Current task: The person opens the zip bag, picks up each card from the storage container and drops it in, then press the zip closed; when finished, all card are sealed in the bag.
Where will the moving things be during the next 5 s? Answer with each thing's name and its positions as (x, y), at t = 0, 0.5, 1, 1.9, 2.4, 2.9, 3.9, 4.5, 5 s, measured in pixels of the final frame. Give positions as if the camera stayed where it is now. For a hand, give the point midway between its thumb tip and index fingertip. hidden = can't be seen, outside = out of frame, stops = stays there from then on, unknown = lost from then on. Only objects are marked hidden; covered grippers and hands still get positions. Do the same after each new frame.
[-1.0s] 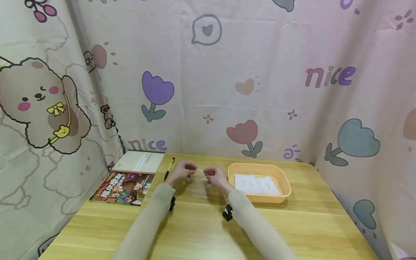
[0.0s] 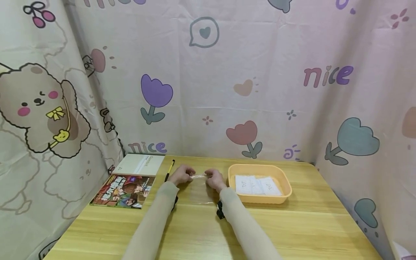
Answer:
clear plastic zip bag: (199, 190) (196, 196) (196, 197) (199, 192) (203, 185) (208, 186) (213, 185) (216, 183) (218, 184)
left hand: (189, 178) (188, 183) (187, 181) (204, 176) (209, 170) (215, 177) (214, 176) (211, 178) (215, 178)
right hand: (202, 178) (200, 183) (197, 181) (207, 188) (210, 187) (211, 185) (216, 181) (220, 171) (218, 170)

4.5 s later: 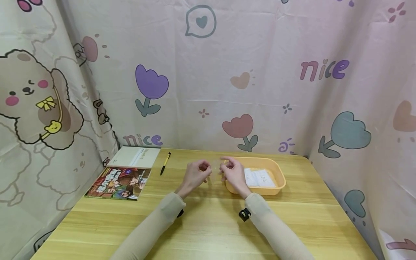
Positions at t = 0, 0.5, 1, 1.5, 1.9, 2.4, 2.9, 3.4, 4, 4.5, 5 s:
white paper card with writing: (249, 177) (249, 177) (249, 177) (249, 177) (249, 177) (249, 177) (249, 177) (249, 177) (249, 177) (249, 177) (239, 180)
left hand: (207, 171) (211, 171) (209, 169) (209, 163) (207, 161) stops
right hand: (215, 164) (214, 163) (214, 166) (210, 169) (213, 170) (214, 167) (214, 167) (221, 164) (233, 164) (240, 171) (239, 176)

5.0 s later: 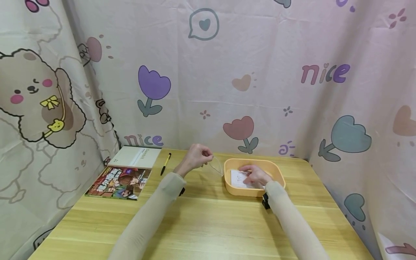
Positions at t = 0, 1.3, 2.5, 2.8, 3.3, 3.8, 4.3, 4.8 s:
white paper card with writing: (240, 179) (241, 170) (236, 158) (233, 156) hidden hidden (221, 171) (215, 176)
right hand: (239, 178) (244, 162) (245, 159) (242, 158) (236, 162) (229, 161) (225, 163) (222, 165)

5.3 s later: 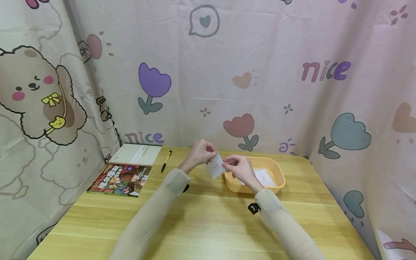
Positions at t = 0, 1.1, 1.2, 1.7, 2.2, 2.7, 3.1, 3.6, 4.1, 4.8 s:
white paper card with writing: (215, 166) (211, 168) (210, 168) (210, 168) (208, 174) stops
right hand: (219, 165) (214, 167) (213, 167) (213, 169) (216, 166) (220, 162) (229, 161) (241, 166) (243, 172) (242, 177)

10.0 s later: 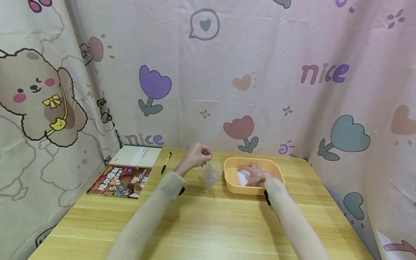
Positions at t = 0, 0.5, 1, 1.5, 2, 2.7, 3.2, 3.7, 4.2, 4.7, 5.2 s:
white paper card with writing: (245, 177) (249, 176) (247, 169) (246, 174) (245, 171) (234, 159) (230, 154) (228, 155) (225, 159) (221, 161) (217, 164)
right hand: (239, 181) (242, 169) (244, 161) (245, 168) (244, 162) (239, 150) (237, 150) (234, 152) (229, 155) (224, 158) (219, 162)

